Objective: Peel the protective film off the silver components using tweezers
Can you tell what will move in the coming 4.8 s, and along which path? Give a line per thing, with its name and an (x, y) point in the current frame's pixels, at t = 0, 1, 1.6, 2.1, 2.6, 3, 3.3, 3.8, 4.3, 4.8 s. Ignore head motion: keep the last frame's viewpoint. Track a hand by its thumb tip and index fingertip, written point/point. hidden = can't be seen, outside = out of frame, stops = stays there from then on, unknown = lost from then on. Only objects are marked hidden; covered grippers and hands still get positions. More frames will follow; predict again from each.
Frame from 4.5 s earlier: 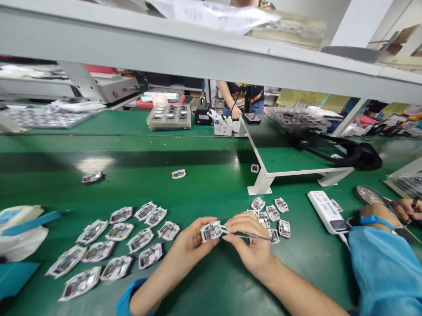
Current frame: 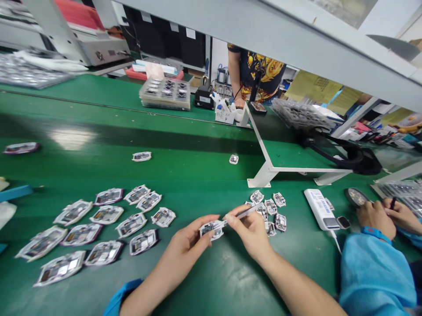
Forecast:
left hand: (217, 232)/(220, 220) (216, 226)/(220, 219) (211, 222)/(219, 223) (213, 226)/(219, 222) (214, 230)/(221, 225) (215, 231)/(221, 225) (215, 234)/(222, 225) (216, 233)/(221, 221) (213, 224)/(219, 222) (215, 223)/(218, 227)

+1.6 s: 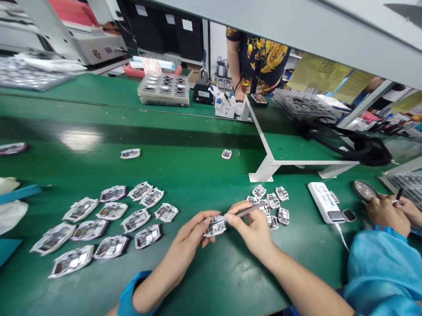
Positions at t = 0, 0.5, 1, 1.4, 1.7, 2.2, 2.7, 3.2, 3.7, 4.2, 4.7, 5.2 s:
metal tweezers: (243, 212) (244, 209) (242, 209) (243, 209) (243, 209) (243, 211) (242, 210) (239, 215) (243, 230) (241, 219) (239, 218) (243, 220)
left hand: (212, 216)/(220, 218) (215, 221)/(221, 216) (215, 225)/(222, 220) (216, 226)/(223, 219) (216, 229)/(224, 220) (218, 227)/(222, 215) (214, 218)/(221, 217) (215, 217)/(219, 222) stops
right hand: (227, 214)/(227, 215) (226, 212)/(228, 213) (226, 212)/(228, 213) (225, 213)/(228, 215) (226, 213)/(229, 214) (226, 213)/(228, 215) (226, 214)/(227, 211) (224, 217)/(225, 216) (221, 231)/(219, 232) (226, 221)/(225, 222) stops

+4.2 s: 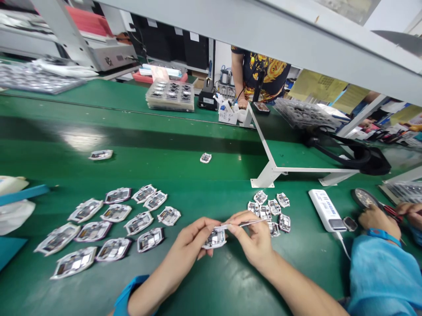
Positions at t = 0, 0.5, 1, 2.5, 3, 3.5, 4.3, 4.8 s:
silver component: (214, 238) (214, 237) (214, 236) (216, 172) (204, 161) stops
silver component: (206, 158) (206, 158) (206, 158) (206, 158) (200, 157) (195, 156) (217, 232) (202, 223)
left hand: (220, 225)/(221, 231) (222, 223)/(222, 230) (221, 223)/(222, 228) (219, 176)/(218, 170) unknown

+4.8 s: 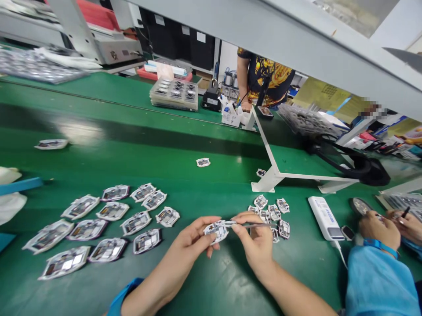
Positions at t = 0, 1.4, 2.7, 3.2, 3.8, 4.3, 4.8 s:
metal tweezers: (247, 225) (250, 221) (249, 219) (249, 220) (249, 219) (247, 215) (248, 219)
silver component: (216, 231) (229, 230) (230, 229) (231, 229) (228, 230) stops
right hand: (233, 225)/(235, 223) (235, 220)/(235, 222) (234, 219)/(236, 220) (234, 220)/(235, 221) (235, 220)/(237, 220) (240, 215)/(242, 214) (235, 219)/(236, 221)

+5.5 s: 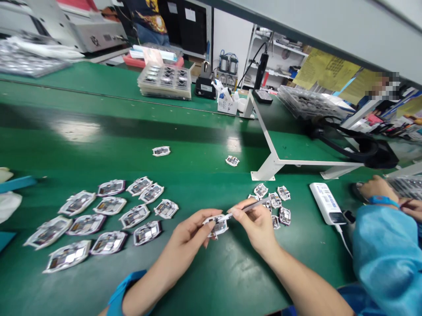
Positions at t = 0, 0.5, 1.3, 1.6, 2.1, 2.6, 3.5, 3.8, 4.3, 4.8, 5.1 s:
metal tweezers: (245, 209) (246, 213) (245, 210) (246, 209) (244, 209) (243, 209) (243, 209) (243, 210) (248, 212) (244, 218) (244, 217)
silver component: (216, 225) (216, 224) (218, 226) (219, 225) (221, 224) (221, 225) (220, 225) (220, 225) (218, 224) (172, 190) (172, 190)
left hand: (217, 221)/(223, 216) (222, 217)/(222, 213) (218, 217)/(221, 217) (219, 220)/(223, 217) (218, 224)/(223, 218) (220, 229)/(224, 218) (216, 228)/(224, 218) (219, 228)/(224, 218) (222, 232)/(225, 215) (177, 194)/(179, 185) (184, 180)/(183, 168)
right hand: (231, 209)/(233, 210) (229, 214)/(228, 215) (226, 216)/(227, 217) (229, 211)/(231, 212) (229, 210)/(230, 212) (230, 209)/(233, 211) (229, 209)/(232, 211) (229, 210)/(231, 213) (231, 214)/(231, 214) (232, 219)/(231, 218) (233, 218)/(232, 218)

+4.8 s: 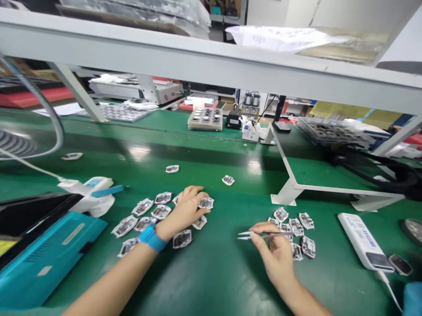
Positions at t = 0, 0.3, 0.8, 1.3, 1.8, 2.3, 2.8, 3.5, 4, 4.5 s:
metal tweezers: (264, 234) (264, 233) (269, 232) (271, 226) (268, 242) (268, 231) (266, 229) (267, 228) stops
silver component: (228, 180) (228, 180) (234, 178) (257, 225) (247, 224) stops
left hand: (208, 207)/(210, 200) (214, 196)/(213, 186) (234, 184)/(230, 178) (246, 238)/(244, 219) (244, 239)/(244, 221) (240, 231)/(243, 227) (242, 231)/(246, 230) (244, 235)/(245, 227) (246, 241)/(246, 229) (245, 242)/(246, 230)
right hand: (253, 234)/(252, 232) (254, 233)/(253, 232) (257, 230)/(256, 228) (256, 224)/(257, 222) (248, 237)/(248, 237) (251, 230)/(251, 230) (251, 228)/(252, 227) (252, 227)/(253, 227) stops

